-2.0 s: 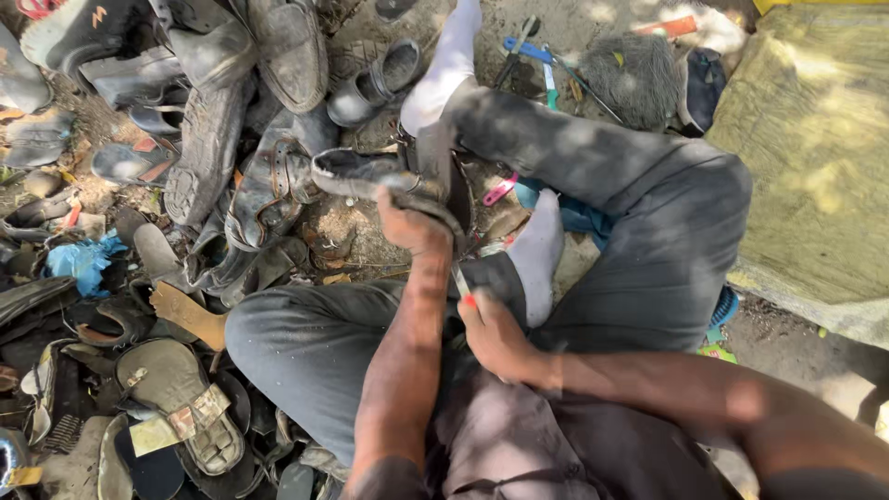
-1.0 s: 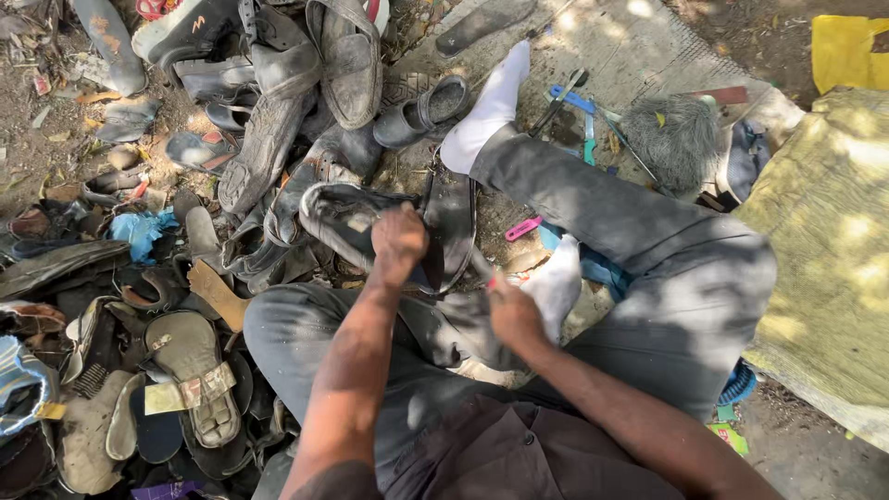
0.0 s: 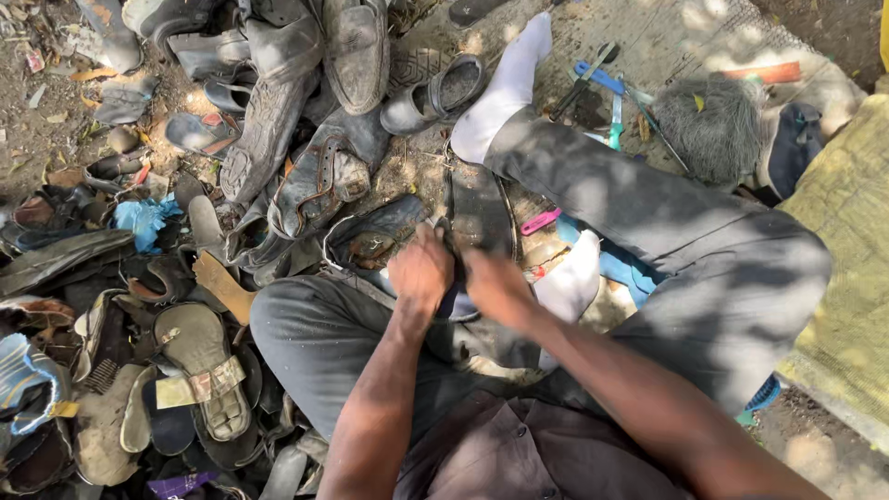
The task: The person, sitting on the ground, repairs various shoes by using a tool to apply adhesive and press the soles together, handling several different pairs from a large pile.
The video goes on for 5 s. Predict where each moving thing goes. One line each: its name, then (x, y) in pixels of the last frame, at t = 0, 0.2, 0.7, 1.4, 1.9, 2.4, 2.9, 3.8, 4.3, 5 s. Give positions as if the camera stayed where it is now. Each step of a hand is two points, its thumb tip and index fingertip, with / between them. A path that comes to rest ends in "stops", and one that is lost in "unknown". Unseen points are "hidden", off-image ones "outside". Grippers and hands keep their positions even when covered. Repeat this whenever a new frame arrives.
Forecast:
red-handled knife: (458, 256) (466, 261) (482, 270) (458, 259) (470, 274) (479, 286) (487, 278) (571, 318) (517, 295) (541, 277)
dark navy shoe upper: (389, 253) (387, 257) (401, 260) (404, 281) (414, 297) (418, 310) (427, 312) (443, 314) (435, 312) (426, 228)
brown shoe sole with white rim: (481, 219) (476, 223) (485, 220) (480, 217) (478, 224) (469, 227) (467, 228) (480, 237) (468, 233) (489, 245)
left hand: (439, 236)/(429, 242) (430, 237)/(420, 248) (429, 248)/(419, 260) (435, 279)/(426, 284) (440, 312)/(438, 309) (449, 340)/(452, 333) (465, 357)/(466, 346) (476, 375)/(486, 363) (466, 382)/(464, 381) (447, 216)/(444, 200)
right hand: (478, 278)/(463, 244) (482, 284)/(468, 250) (505, 294)/(488, 264) (491, 284)/(462, 258) (498, 297)/(471, 269) (522, 308)/(483, 281) (528, 301)/(497, 273) (616, 332)/(566, 306) (570, 319)/(526, 298) (548, 288)/(542, 281)

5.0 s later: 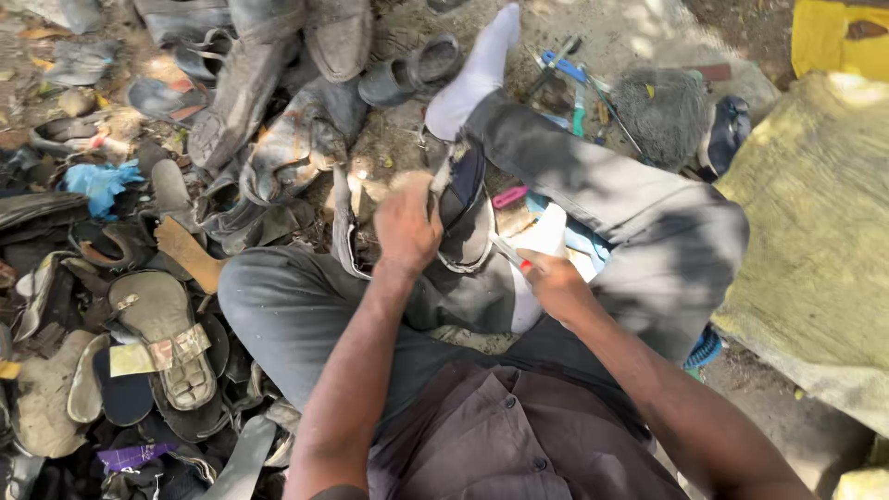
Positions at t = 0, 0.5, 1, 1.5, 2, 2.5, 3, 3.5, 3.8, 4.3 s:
red-handled knife: (517, 258) (501, 221) (470, 199) (488, 210) (542, 195) (540, 163) (513, 171) (448, 196) (448, 211) (331, 218)
dark navy shoe upper: (403, 215) (406, 212) (361, 168) (255, 125) (311, 146) (319, 154) (319, 154) (319, 154) (319, 154) (295, 142)
brown shoe sole with white rim: (468, 222) (470, 235) (430, 214) (440, 247) (462, 192) (493, 199) (421, 207) (207, 321) (227, 318) hidden
left hand: (427, 194)/(425, 176) (469, 240)/(454, 218) (376, 173)/(363, 176) (199, 102)/(214, 121) (381, 134)/(348, 95) (519, 205)/(485, 190) (372, 192)/(366, 179) (147, 401)/(147, 376) (145, 393)/(148, 382) outside/(79, 498)
right hand: (523, 268)/(517, 263) (523, 238)/(506, 225) (453, 225)/(468, 224) (468, 242)/(479, 239) (513, 204)/(544, 195) (507, 163)/(519, 175) (488, 176)/(501, 182) (431, 200)/(431, 207) (426, 214)/(432, 225) (334, 238)/(333, 181)

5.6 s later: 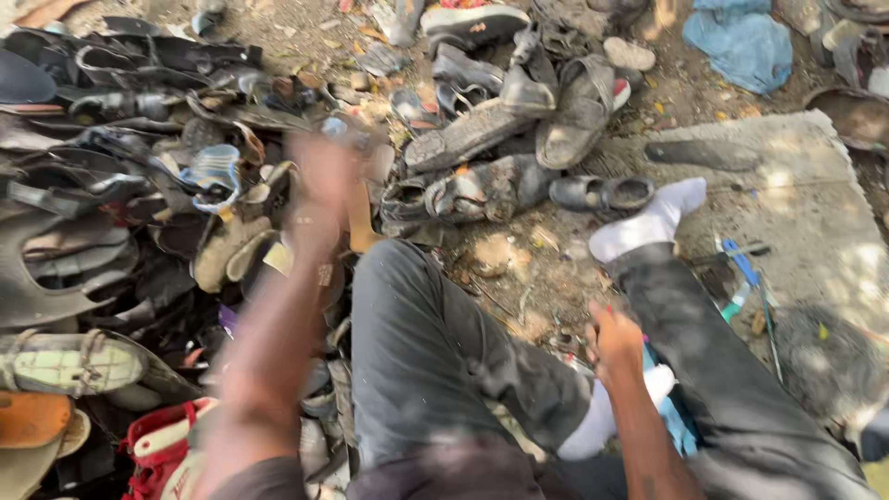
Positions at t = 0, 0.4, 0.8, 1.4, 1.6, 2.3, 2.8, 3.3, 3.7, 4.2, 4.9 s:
red-handled knife: hidden (662, 363) (662, 341) (633, 363) (640, 350) (592, 283) (593, 301) (590, 286) (584, 300) (575, 287) (570, 312)
small black strap shoe: (601, 193) (595, 190) (550, 213) (515, 250) (548, 269) (558, 275) (557, 280) (552, 276) stops
left hand: (369, 177)/(362, 162) (641, 211)/(647, 193) (554, 255)/(569, 248) (500, 271)/(497, 274) (536, 290)/(529, 288) (572, 285)/(566, 278) (573, 281)/(570, 279) (574, 281)/(570, 279) (569, 278)/(564, 273) (569, 277)/(571, 274) (578, 274)/(575, 273)
right hand: (599, 307)/(599, 317) (635, 362)/(636, 352) (641, 352)/(634, 343) (645, 359)/(628, 360) (635, 371)/(628, 370) (591, 290)/(597, 291) (596, 324)/(602, 312) (588, 301)/(595, 293) (585, 310)/(589, 308) (573, 296)/(569, 305) (567, 315)/(567, 320)

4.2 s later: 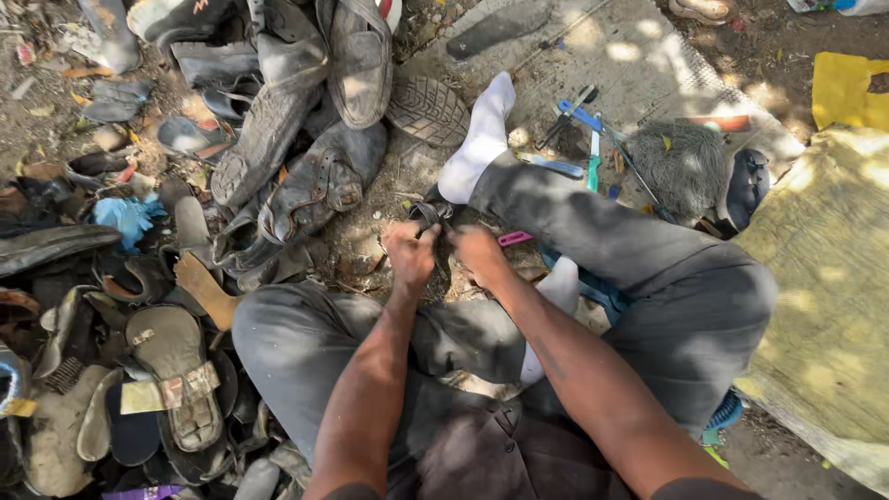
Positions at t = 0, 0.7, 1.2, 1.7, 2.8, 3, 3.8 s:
red-handled knife: (450, 231) (456, 258) (458, 271) (461, 279) (474, 282) (478, 286) (481, 236)
small black strap shoe: (431, 222) (435, 221) (439, 228) (449, 228) (464, 233) (467, 234) (424, 239)
left hand: (435, 231)/(435, 227) (441, 223)/(439, 222) (441, 226)/(444, 227) (441, 223)/(444, 231) (463, 243)/(464, 228) (472, 261)/(467, 257) (474, 221)/(470, 218)
right hand: (453, 239)/(455, 249) (455, 263)/(458, 266) (461, 284)/(464, 280) (467, 299)/(468, 290) (471, 291)/(474, 292) (476, 293)/(476, 305) (479, 241)/(485, 236)

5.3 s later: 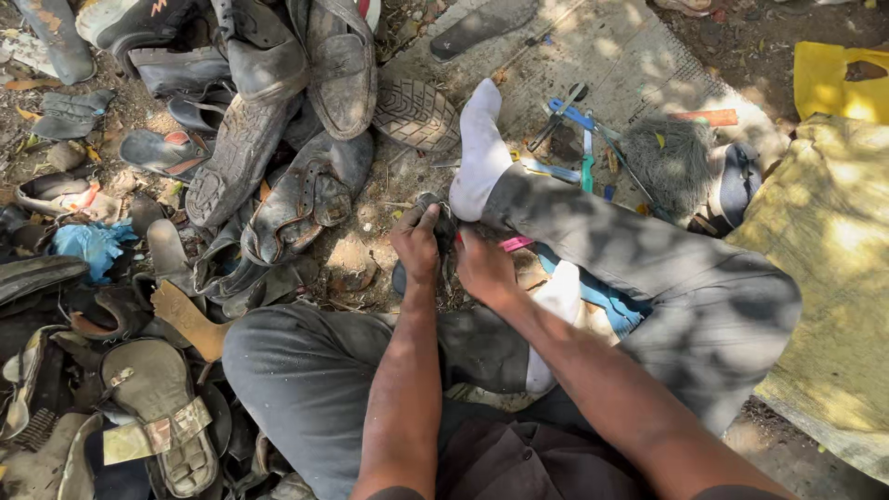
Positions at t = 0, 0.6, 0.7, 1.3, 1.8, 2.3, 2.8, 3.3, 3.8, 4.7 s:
red-handled knife: (457, 236) (466, 286) (467, 275) (459, 264) (465, 259) (472, 263) stops
small black strap shoe: (424, 239) (429, 244) (429, 237) (425, 229) (428, 227) (430, 231) (435, 233) (435, 227) stops
left hand: (434, 207)/(434, 206) (420, 200)/(423, 200) (420, 202)/(425, 204) (447, 244)/(439, 232) (451, 231)/(440, 226) (456, 237)/(445, 234) (459, 241)/(449, 234) (463, 234)/(453, 231) (455, 253)/(431, 235) (454, 245)/(450, 225)
right hand: (463, 250)/(467, 241) (470, 288)/(466, 282) (469, 287)/(468, 287) (466, 293)/(471, 291) (468, 270)/(470, 271) (474, 272)/(474, 274) (476, 269)/(477, 269) (475, 267)/(479, 271) (475, 272)/(478, 273) (481, 265)/(480, 269)

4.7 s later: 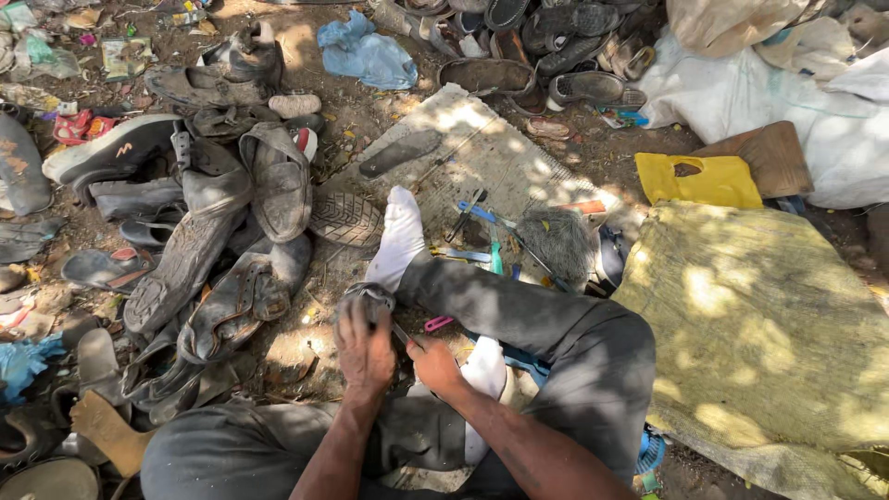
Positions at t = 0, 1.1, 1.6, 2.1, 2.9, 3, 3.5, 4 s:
red-handled knife: (407, 340) (404, 337) (399, 330) (400, 374) (397, 436) (404, 420) (379, 355) (396, 375)
small black strap shoe: (367, 308) (374, 310) (372, 314) (358, 318) (375, 353) (361, 349) (347, 361) (356, 362)
left hand: (382, 325)/(378, 307) (388, 338)/(380, 341) (388, 339)/(381, 342) (381, 334)/(379, 345) (350, 337)/(355, 336) (357, 341)/(354, 343) (353, 364)/(338, 374) (359, 372)/(349, 384)
right hand: (410, 343)/(410, 348) (404, 339)/(407, 350) (400, 332)/(399, 332) (402, 379)/(407, 381) (400, 445)/(408, 449) (410, 437)/(411, 443) (381, 358)/(377, 348) (408, 395)/(396, 379)

